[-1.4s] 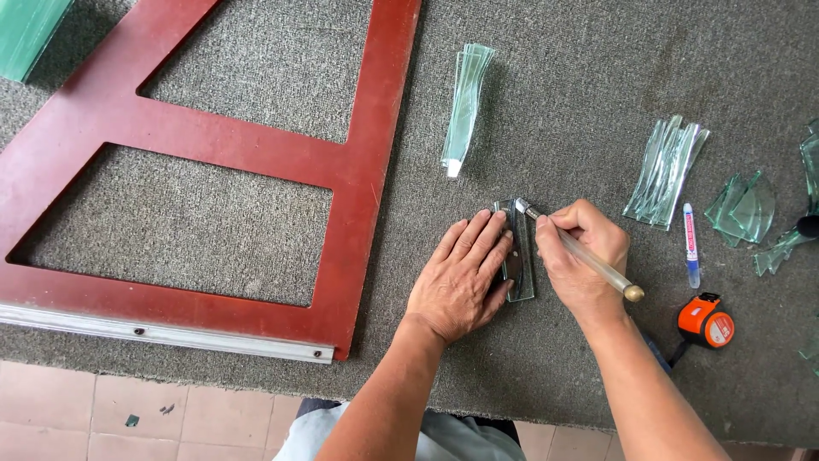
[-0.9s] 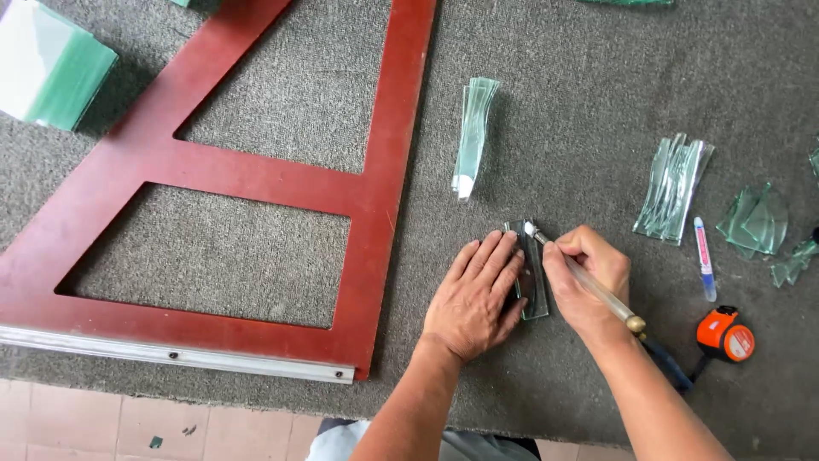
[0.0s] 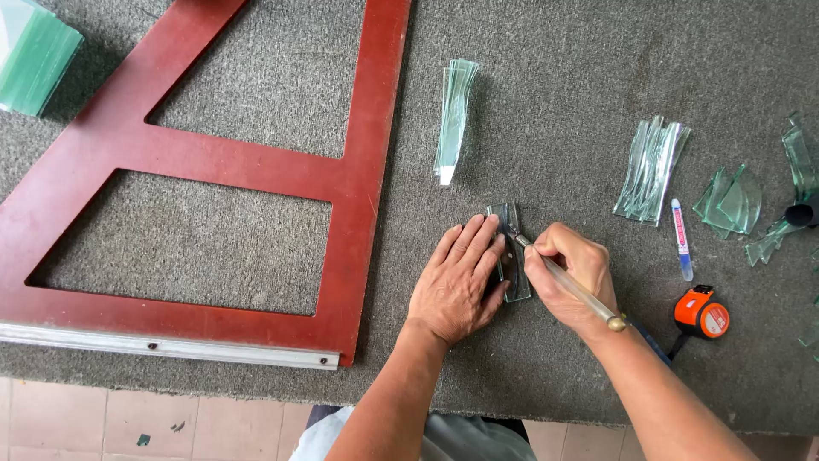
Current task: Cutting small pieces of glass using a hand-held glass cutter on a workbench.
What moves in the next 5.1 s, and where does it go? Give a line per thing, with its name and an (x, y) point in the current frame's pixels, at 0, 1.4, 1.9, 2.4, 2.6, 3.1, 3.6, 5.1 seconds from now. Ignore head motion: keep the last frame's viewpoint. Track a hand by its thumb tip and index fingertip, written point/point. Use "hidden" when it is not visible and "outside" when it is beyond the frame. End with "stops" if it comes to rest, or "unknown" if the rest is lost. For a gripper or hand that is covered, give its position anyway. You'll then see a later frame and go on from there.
glass cutter with brass end: (567, 280) (567, 337) (567, 365) (672, 337) (640, 343) (797, 385) (685, 354) (747, 341)
small rectangular glass piece: (511, 252) (503, 252) (506, 251) (518, 245) (484, 227) (557, 279) (597, 297) (597, 296)
left hand: (506, 287)/(501, 236) (500, 286)/(494, 237) (502, 283)/(496, 234) (523, 261)/(492, 240) (493, 247)/(466, 237) (551, 281)/(550, 288) (605, 302)/(594, 319) (596, 325)/(586, 337)
right hand: (531, 246)/(544, 266) (532, 291)/(543, 315) (532, 318)/(545, 341) (607, 332)/(606, 332) (600, 353)/(606, 318) (693, 343)/(665, 342) (654, 311)/(615, 314) (675, 286)/(657, 303)

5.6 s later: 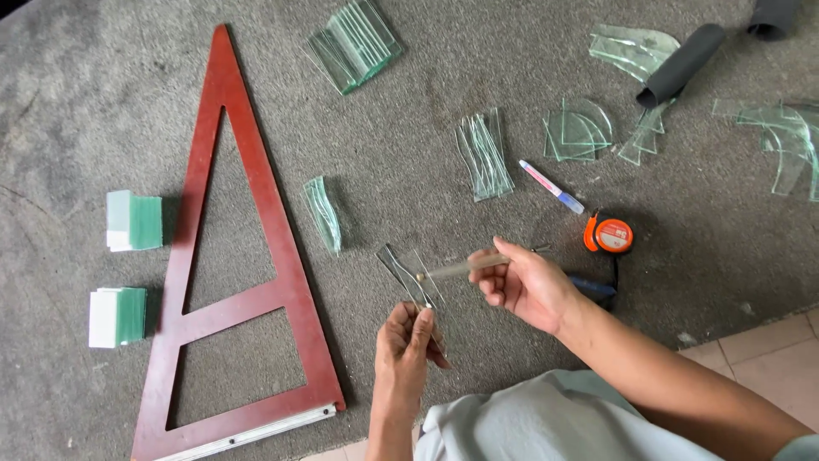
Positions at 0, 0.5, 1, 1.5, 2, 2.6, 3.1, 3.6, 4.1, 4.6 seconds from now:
glass cutter with brass end: (479, 264) (473, 265) (471, 270) (522, 275) (511, 234) stops
blue-handled pliers: (584, 286) (584, 286) (584, 286) (584, 286) (535, 299) (522, 368) (512, 375) (528, 387) (515, 215) (561, 237)
small rectangular glass piece: (418, 284) (420, 287) (416, 292) (420, 299) (399, 313) (428, 330) (429, 331) (439, 343) (336, 271) (302, 217)
left hand: (430, 318)/(433, 328) (433, 316)/(437, 330) (430, 315)/(436, 327) (415, 308)/(425, 320) (403, 324)/(406, 330) (431, 342)/(435, 350) (436, 351)/(438, 359) (436, 357)/(451, 388) (357, 294)/(357, 310) (307, 234)/(309, 241)
right hand: (500, 243)/(477, 265) (493, 241)/(470, 259) (493, 240)/(470, 259) (500, 257)/(499, 267) (563, 318)/(555, 283) (573, 379)/(566, 390) (561, 381)/(554, 393) (570, 392)/(566, 392) (556, 222)/(563, 221) (598, 257)/(582, 257)

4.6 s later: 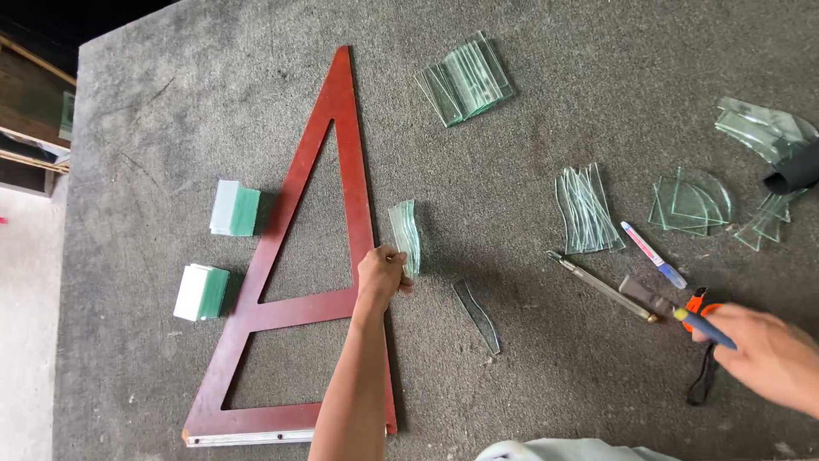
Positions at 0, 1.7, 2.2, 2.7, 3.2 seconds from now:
glass cutter with brass end: (603, 287) hidden (668, 371) outside (698, 425)
blue-handled pliers: (678, 314) hidden (679, 371) stops
small rectangular glass piece: (438, 96) (439, 93) (491, 330) (488, 339) (506, 332)
left hand: (405, 257)/(405, 264) (441, 102)/(421, 115) (483, 329)/(488, 337) (490, 330)/(481, 340) (486, 316)/(474, 324)

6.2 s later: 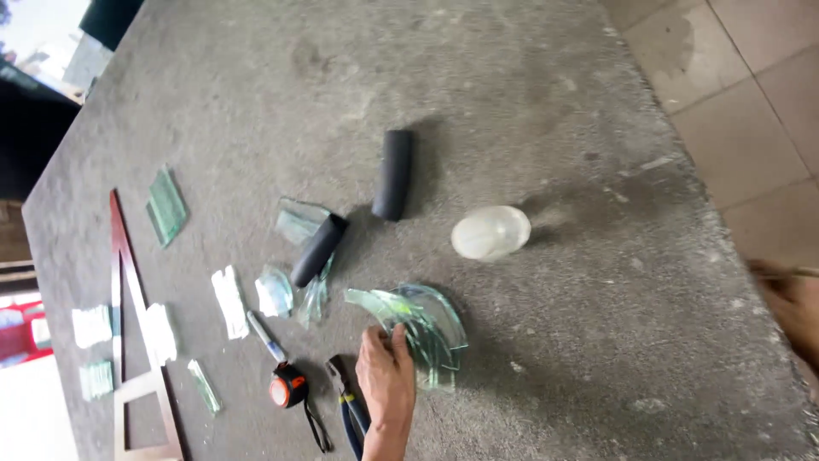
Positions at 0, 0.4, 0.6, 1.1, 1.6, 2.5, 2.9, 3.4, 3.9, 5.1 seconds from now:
glass cutter with brass end: hidden hidden (504, 300) (522, 250) (452, 312) (376, 353) (289, 355) (326, 347) (397, 298) (408, 307)
curved glass piece: (384, 314) (364, 328) (355, 332) (282, 343) (336, 326) (192, 420) (177, 387) (192, 371) (197, 362) (191, 368)
curved glass piece: hidden (433, 316) (433, 316) (435, 293) (361, 328) (280, 367) (225, 367) (259, 355) (274, 373) (274, 373)
left hand: (398, 327)/(388, 336) (368, 361)/(351, 326) (367, 357)/(365, 348) (295, 370)/(290, 365) (354, 356)/(347, 356) (212, 456)/(205, 449) (194, 411)/(184, 409) (199, 393)/(190, 378) (203, 384)/(202, 384) (189, 385)/(197, 374)

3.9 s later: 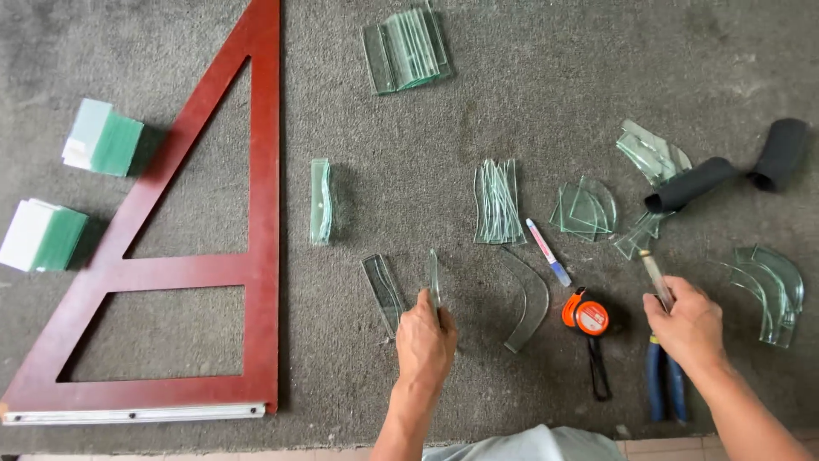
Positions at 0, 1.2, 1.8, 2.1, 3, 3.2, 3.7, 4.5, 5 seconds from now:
glass cutter with brass end: (658, 282) (689, 292) stops
curved glass piece: (531, 298) (531, 298) (531, 298) (531, 298) (531, 298) (531, 298) (531, 298) (548, 303) (557, 286)
narrow wavy glass strip: hidden (466, 258) (451, 248) (453, 251) (468, 249) (466, 250) (471, 249) stops
left hand: (439, 314)/(435, 314) (428, 309)/(425, 298) (431, 308)/(423, 297) (438, 301)/(420, 282) (439, 282)/(430, 259) (439, 282)/(428, 258) (445, 277)/(429, 249) (452, 267)/(428, 257) (441, 283)/(433, 277)
right hand: (651, 301)/(662, 284) (487, 259)/(488, 258) (476, 247)/(472, 251) (484, 246)/(477, 250) (506, 237)/(502, 242) (506, 241)/(504, 243) (519, 243)/(517, 233) (547, 311)/(570, 295) (560, 288)/(551, 284)

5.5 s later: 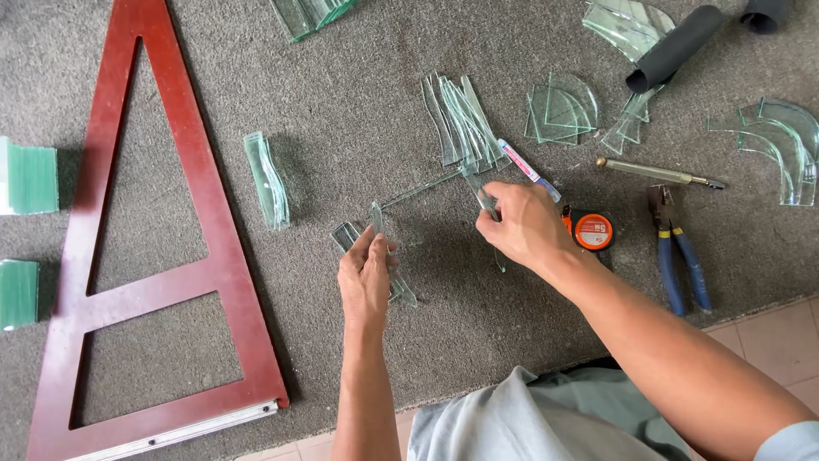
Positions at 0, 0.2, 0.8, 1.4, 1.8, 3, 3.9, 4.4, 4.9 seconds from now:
curved glass piece: (385, 243) (386, 244) (385, 245) (383, 245) (383, 246) (372, 268) (408, 275) (371, 221) (362, 204)
curved glass piece: (485, 205) (484, 207) (482, 211) (482, 211) (482, 213) (512, 265) stops
narrow wavy glass strip: (422, 188) (422, 188) (422, 188) (422, 188) (422, 188) (422, 188) (445, 184) (443, 209) (411, 197)
left hand: (378, 238)/(376, 231) (382, 237)/(376, 231) (385, 233)/(375, 230) (383, 234)/(374, 230) (383, 236)/(368, 231) (339, 256)/(356, 244) (380, 267)/(388, 249) (359, 199)/(360, 196) (361, 198)/(351, 191)
right hand: (488, 210)/(483, 196) (486, 214)/(484, 195) (483, 227)/(485, 199) (479, 231)/(487, 202) (481, 235)/(483, 200) (487, 228)/(481, 207) (456, 171)/(460, 181) (471, 210)/(473, 207) (437, 177)/(439, 182)

